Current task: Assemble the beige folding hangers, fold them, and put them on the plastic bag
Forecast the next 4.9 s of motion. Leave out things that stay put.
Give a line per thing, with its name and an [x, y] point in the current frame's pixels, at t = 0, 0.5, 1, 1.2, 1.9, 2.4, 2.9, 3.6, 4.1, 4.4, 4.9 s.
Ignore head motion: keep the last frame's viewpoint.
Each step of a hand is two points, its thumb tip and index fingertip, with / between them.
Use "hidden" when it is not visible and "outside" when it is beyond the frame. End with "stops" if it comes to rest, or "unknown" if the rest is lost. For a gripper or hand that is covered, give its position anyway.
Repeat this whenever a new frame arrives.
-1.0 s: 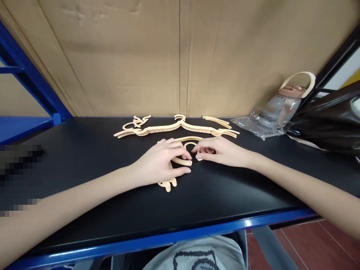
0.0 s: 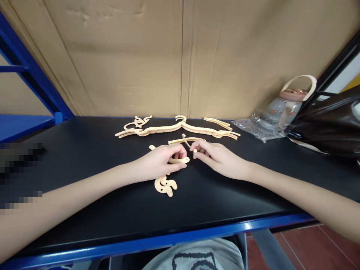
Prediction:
left hand: [184, 165]/[181, 164] [188, 167]/[183, 164] [189, 167]/[184, 165] [189, 166]/[184, 164] [191, 167]/[191, 156] [190, 169]/[192, 164] [192, 170]/[185, 161] [192, 168]/[182, 158] [191, 165]/[186, 161] [186, 161]/[186, 159] [186, 160]/[189, 161]
right hand: [196, 155]/[193, 155] [193, 160]/[189, 159] [192, 163]/[191, 160] [191, 165]/[191, 160] [190, 169]/[192, 163] [192, 169]/[193, 164] [193, 164]/[190, 163] [193, 165]/[191, 164] [192, 162]/[192, 163] [192, 158]/[186, 154] [194, 157]/[190, 151]

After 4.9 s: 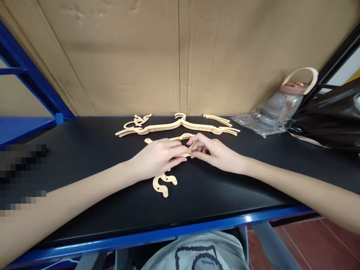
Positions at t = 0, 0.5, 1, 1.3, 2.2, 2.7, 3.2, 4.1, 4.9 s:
beige hanger hook: [190, 137] [192, 133] [180, 126] [173, 121] [176, 133] [178, 134] [180, 134] [180, 134] [192, 142]
beige curved hanger arm: [170, 154] [167, 153] [154, 145] [151, 141] [158, 145] [158, 147] [158, 147] [158, 147] [164, 155]
beige curved hanger arm: [183, 137] [183, 137] [183, 137] [187, 138] [191, 136] [200, 150] [209, 171] [206, 159] [204, 157]
left hand: [185, 157]/[188, 158] [184, 156]/[192, 153] [175, 142]/[177, 139] [170, 139]/[173, 136] [176, 144]/[178, 141] [174, 144]/[180, 141] [175, 143]/[180, 141] [176, 144]/[181, 142] [187, 154]/[189, 153]
right hand: [193, 154]/[189, 148] [194, 154]/[196, 147] [203, 140]/[202, 136] [204, 141]/[203, 139] [206, 126]/[207, 133] [203, 132]/[201, 138] [198, 149]/[193, 150] [196, 158]/[201, 159] [195, 159]/[195, 159]

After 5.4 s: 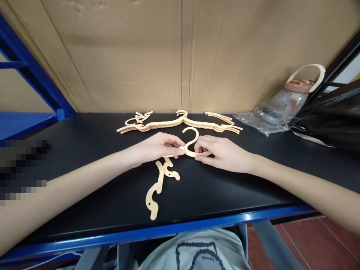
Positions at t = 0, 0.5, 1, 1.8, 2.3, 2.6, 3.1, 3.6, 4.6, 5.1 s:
beige curved hanger arm: [165, 152] [166, 155] [164, 159] stops
right hand: [198, 157]/[202, 157] [200, 156]/[203, 158] [197, 156]/[199, 159] [197, 156]/[200, 159] [197, 157]/[200, 160] [195, 155]/[199, 158] [193, 160]/[202, 158] [192, 165]/[203, 160] [192, 162]/[202, 159] [192, 162]/[203, 160]

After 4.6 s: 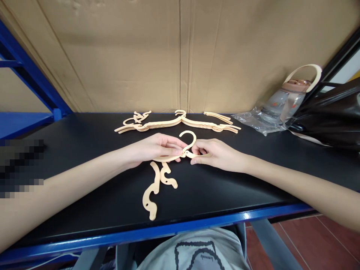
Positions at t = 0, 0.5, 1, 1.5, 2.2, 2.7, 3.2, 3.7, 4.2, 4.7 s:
beige hanger hook: [192, 137] [192, 135] [192, 134] [193, 135] [192, 136] [193, 136] [193, 135] [193, 133] stops
beige curved hanger arm: [206, 156] [206, 156] [205, 155] [206, 156] [207, 156] [207, 155] [208, 153] [208, 151] [208, 149] [207, 153]
left hand: [185, 153]/[191, 151] [185, 153]/[189, 149] [185, 152]/[190, 149] [184, 153]/[190, 149] [185, 153]/[190, 151] [188, 151]/[189, 150] [186, 153]/[191, 152] [190, 149]/[191, 148] [188, 144]/[190, 143] [189, 148]/[190, 145]
right hand: [190, 162]/[200, 159] [190, 162]/[201, 159] [190, 162]/[200, 159] [191, 164]/[200, 160] [190, 164]/[201, 159] [189, 162]/[198, 158] [189, 160]/[198, 158] [188, 154]/[195, 153] [188, 152]/[195, 150] [188, 158]/[195, 157]

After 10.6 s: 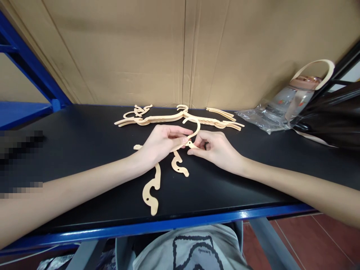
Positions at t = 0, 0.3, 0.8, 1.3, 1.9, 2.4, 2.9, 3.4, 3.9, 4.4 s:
beige hanger hook: [196, 125] [197, 124] [191, 119] [192, 123] [188, 124] [193, 129] [196, 126] [196, 124] [196, 121] [201, 118]
beige curved hanger arm: [168, 151] [168, 150] [167, 149] [165, 152] [164, 152] [164, 153] [167, 153] [167, 153] [165, 148] [169, 144]
beige curved hanger arm: [210, 151] [213, 150] [211, 146] [207, 144] [208, 144] [205, 146] [207, 146] [208, 147] [208, 145] [212, 143]
left hand: [191, 140]/[193, 134] [191, 139]/[192, 131] [190, 134]/[190, 138] [189, 142]/[190, 143] [188, 141]/[188, 143] [190, 145]/[189, 148] [191, 146]/[188, 147] [190, 144]/[194, 142] [187, 140]/[189, 138] [187, 142]/[191, 136]
right hand: [189, 151]/[200, 151] [190, 150]/[201, 151] [190, 150]/[199, 149] [190, 152]/[194, 151] [190, 150]/[195, 150] [189, 154]/[193, 155] [189, 153]/[194, 154] [188, 150]/[197, 148] [194, 148]/[195, 146] [193, 143]/[192, 143]

